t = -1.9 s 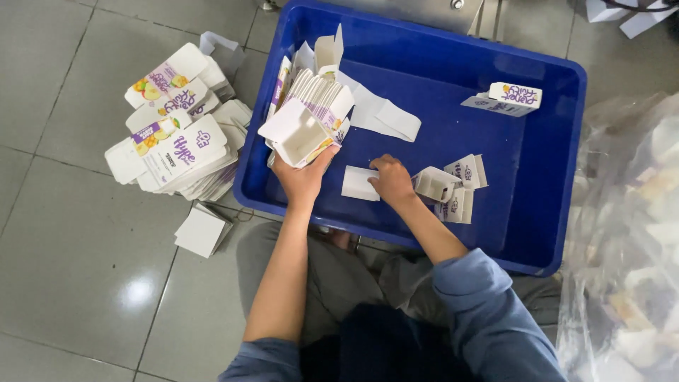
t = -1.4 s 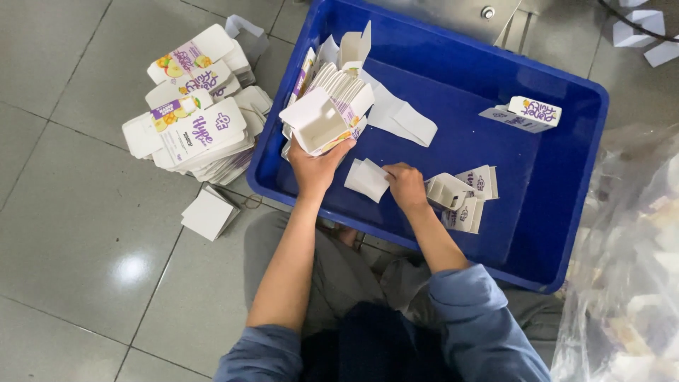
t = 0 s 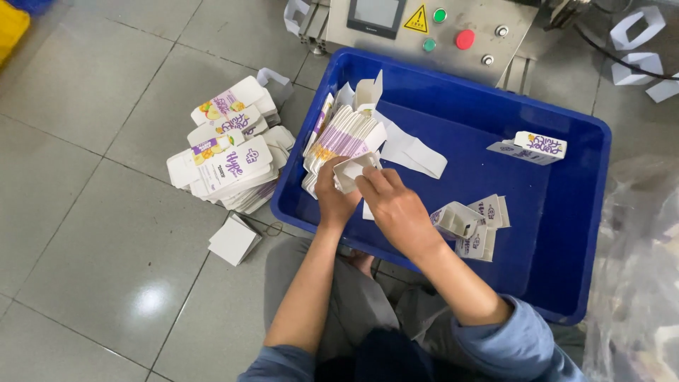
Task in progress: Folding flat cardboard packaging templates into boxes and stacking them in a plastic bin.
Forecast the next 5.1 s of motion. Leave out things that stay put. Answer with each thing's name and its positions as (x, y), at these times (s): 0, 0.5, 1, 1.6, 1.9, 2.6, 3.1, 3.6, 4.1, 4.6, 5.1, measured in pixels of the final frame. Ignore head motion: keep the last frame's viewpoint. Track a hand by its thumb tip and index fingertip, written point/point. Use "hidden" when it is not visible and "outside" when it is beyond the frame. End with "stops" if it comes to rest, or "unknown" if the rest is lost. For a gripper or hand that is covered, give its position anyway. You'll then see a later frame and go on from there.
white and purple fruit-print box: (355, 173) (360, 177) (364, 174) (368, 175) (555, 149) (505, 260) stops
white and purple fruit-print box: (533, 147) (533, 147) (533, 147) (533, 147) (534, 146) (536, 144) (525, 121) (337, 156) (337, 162) (358, 165) (372, 187)
white folded card insert: (378, 207) (378, 207) (378, 207) (378, 207) (378, 207) (378, 207) (378, 207) (378, 207) (376, 204) (413, 202) (421, 190)
left hand: (361, 177)/(350, 161) (358, 179)/(355, 163) (359, 176)/(355, 162) (377, 182)/(350, 157) (378, 180)/(347, 151) (376, 178)/(366, 162) (385, 180)/(370, 162) (368, 180)/(334, 152) (354, 176)/(338, 156) (371, 195)/(360, 168) (371, 211)/(371, 159)
right hand: (372, 184)/(361, 183) (372, 183)/(360, 180) (363, 173)/(353, 174) (363, 189)/(355, 187) (539, 160)/(535, 166) (530, 163)/(525, 132) (519, 142)/(542, 128) (388, 187)/(392, 172) (393, 201)/(391, 198) (421, 207)/(420, 192) (425, 206)/(430, 184)

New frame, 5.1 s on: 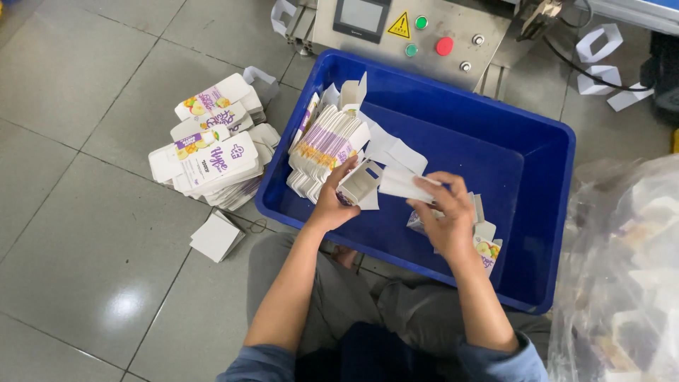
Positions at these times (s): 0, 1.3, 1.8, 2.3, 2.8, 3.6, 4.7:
white and purple fruit-print box: (360, 184) (357, 187) (360, 189) (360, 187) (461, 124) (516, 214) (516, 214)
white folded card insert: (406, 185) (360, 184) hidden hidden hidden hidden hidden
Hype printed carton template: (207, 159) (207, 159) (207, 159) (207, 159) (207, 159) (207, 159) (222, 145)
left hand: (358, 207)/(359, 157) (371, 197)/(355, 164) (370, 197)/(357, 166) (369, 191)/(356, 165) (360, 189)/(319, 150) (325, 165)/(309, 153) (221, 176)/(192, 136)
right hand: (410, 201)/(415, 180) (365, 188)/(352, 192) (368, 195)/(362, 199) (361, 190)/(361, 198) (448, 150)/(453, 134) (338, 224)/(344, 205) (347, 235)/(359, 223)

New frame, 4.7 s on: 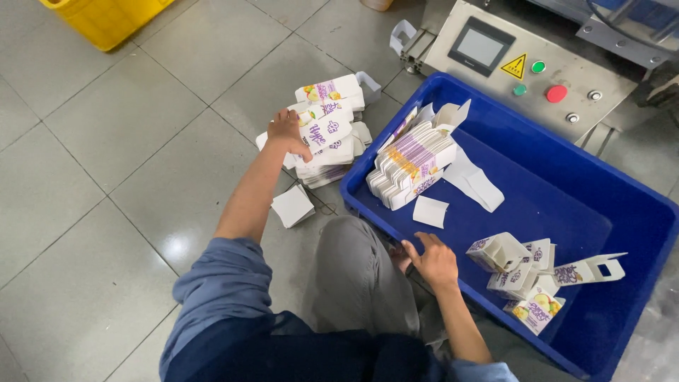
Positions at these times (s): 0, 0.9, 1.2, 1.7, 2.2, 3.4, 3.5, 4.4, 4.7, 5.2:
Hype printed carton template: hidden hidden hidden hidden hidden (447, 259) (447, 260) (470, 279) (485, 295) (493, 309)
Hype printed carton template: (316, 133) (332, 122) (429, 192) (431, 210) (426, 205) (428, 218) stops
Hype printed carton template: hidden hidden hidden (467, 223) (460, 216) (494, 255) stops
left hand: (307, 159)/(294, 119) (332, 153)/(312, 124) (431, 234)/(407, 182) (456, 242)/(409, 202) (446, 234)/(407, 203) (454, 314)/(466, 244) (456, 299)/(449, 255) (466, 280)/(466, 293) (469, 297)/(491, 271) (500, 328)/(494, 256)
right hand: (404, 244)/(418, 237) (406, 244)/(416, 234) (446, 236)/(440, 215) (459, 233)/(454, 224) (457, 213)/(442, 210) (448, 315)/(501, 280) (457, 319)/(497, 281) (486, 292)/(501, 274) (511, 294)/(495, 270) (506, 317)/(539, 278)

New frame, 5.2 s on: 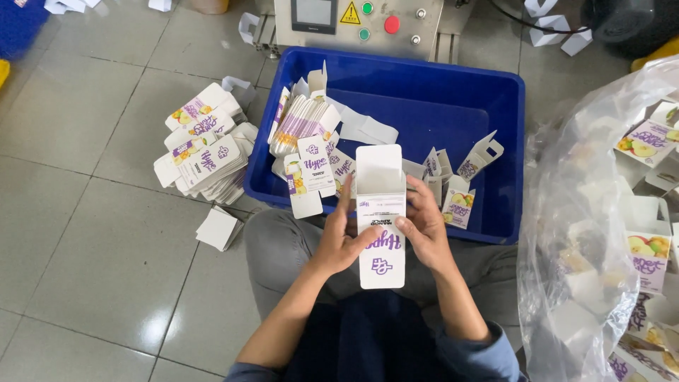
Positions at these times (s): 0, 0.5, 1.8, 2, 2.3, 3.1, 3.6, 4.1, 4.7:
Hype printed carton template: (380, 218) (382, 240) (380, 235) (379, 233) (374, 232) (372, 236) (397, 285) (392, 290) (398, 295)
Hype printed carton template: (310, 173) (310, 173) (310, 173) (310, 173) (310, 173) (310, 173) (306, 168) (368, 191) (288, 202)
left hand: (382, 229)/(359, 174) (383, 245)/(373, 219) (383, 261)/(369, 201) (381, 261)/(368, 200) (377, 260)/(363, 200) (380, 264)/(363, 201) (303, 173)/(277, 173) (361, 213)/(353, 206) (292, 209)/(296, 185)
right hand: (395, 220)/(407, 177) (395, 224)/(398, 227) (394, 212)/(390, 202) (394, 210)/(385, 205) (381, 226)/(378, 204) (379, 230)/(370, 207) (402, 250)/(403, 231) (391, 205)/(389, 193) (418, 286)/(384, 264)

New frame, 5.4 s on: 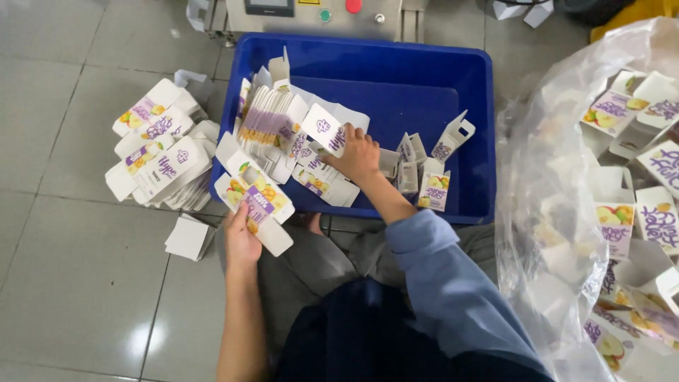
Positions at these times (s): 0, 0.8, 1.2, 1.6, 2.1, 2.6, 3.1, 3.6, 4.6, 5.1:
white and purple fruit-print box: (407, 177) (413, 181) (426, 187) (414, 74) (383, 157) (393, 159) (388, 152) outside hidden hidden
white and purple fruit-print box: (387, 163) (387, 163) (387, 163) (387, 163) (387, 163) (390, 188) (388, 174) outside hidden hidden
left hand: (240, 203)/(244, 194) (233, 207)/(261, 193) (230, 207)/(260, 193) (233, 205)/(262, 192) (233, 206)/(263, 193) (232, 207)/(263, 193) (245, 203)/(270, 190) (244, 200)/(269, 187) (239, 199)/(266, 188) (231, 204)/(263, 190)
right hand: (323, 158)/(348, 126) (425, 164)/(422, 158) (438, 186)/(445, 179) (440, 88)/(435, 79) (395, 145)/(384, 143) (387, 211)/(383, 157) (402, 166)/(389, 156) outside (561, 162)/(570, 143) (441, 194)/(439, 189)

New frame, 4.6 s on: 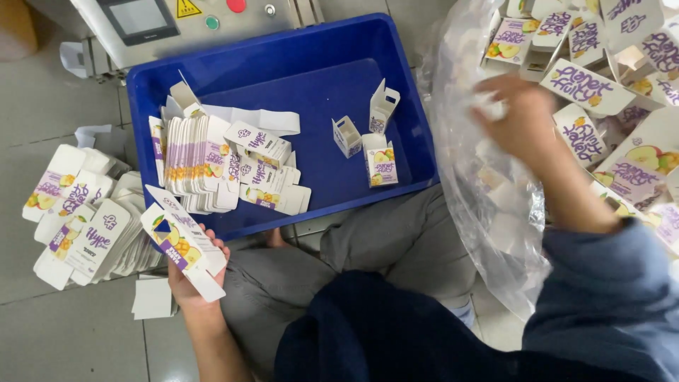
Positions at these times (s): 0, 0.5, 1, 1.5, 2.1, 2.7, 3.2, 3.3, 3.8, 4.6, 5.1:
white and purple fruit-print box: (380, 163) (377, 166) (362, 176) (362, 175) (362, 175) (362, 175) (362, 175) (362, 175) (371, 171) hidden hidden
white and purple fruit-print box: (382, 107) (382, 107) (382, 107) (382, 107) (284, 55) (321, 141) (331, 145) (327, 151) (341, 124) hidden hidden
white and purple fruit-print box: (347, 137) (347, 137) (347, 137) (347, 137) (347, 137) (347, 137) (340, 162) (334, 168) (337, 147) hidden hidden
left hand: (173, 248)/(200, 225) (169, 253)/(200, 226) (167, 253)/(199, 226) (178, 254)/(202, 229) (188, 250)/(213, 226) (184, 249)/(207, 224) (183, 245)/(208, 222) (182, 246)/(206, 221) (179, 247)/(204, 224) (174, 257)/(204, 233) (175, 243)/(208, 224)
right hand: (477, 110)/(479, 90) (387, 168)/(384, 163) (376, 183)/(372, 182) (382, 86)/(364, 68) (328, 64)/(317, 62) (339, 139)/(335, 141) (350, 154)/(340, 154) (365, 163)/(343, 158) (370, 138)/(372, 138) (620, 71)/(633, 58) (478, 116)/(493, 109)

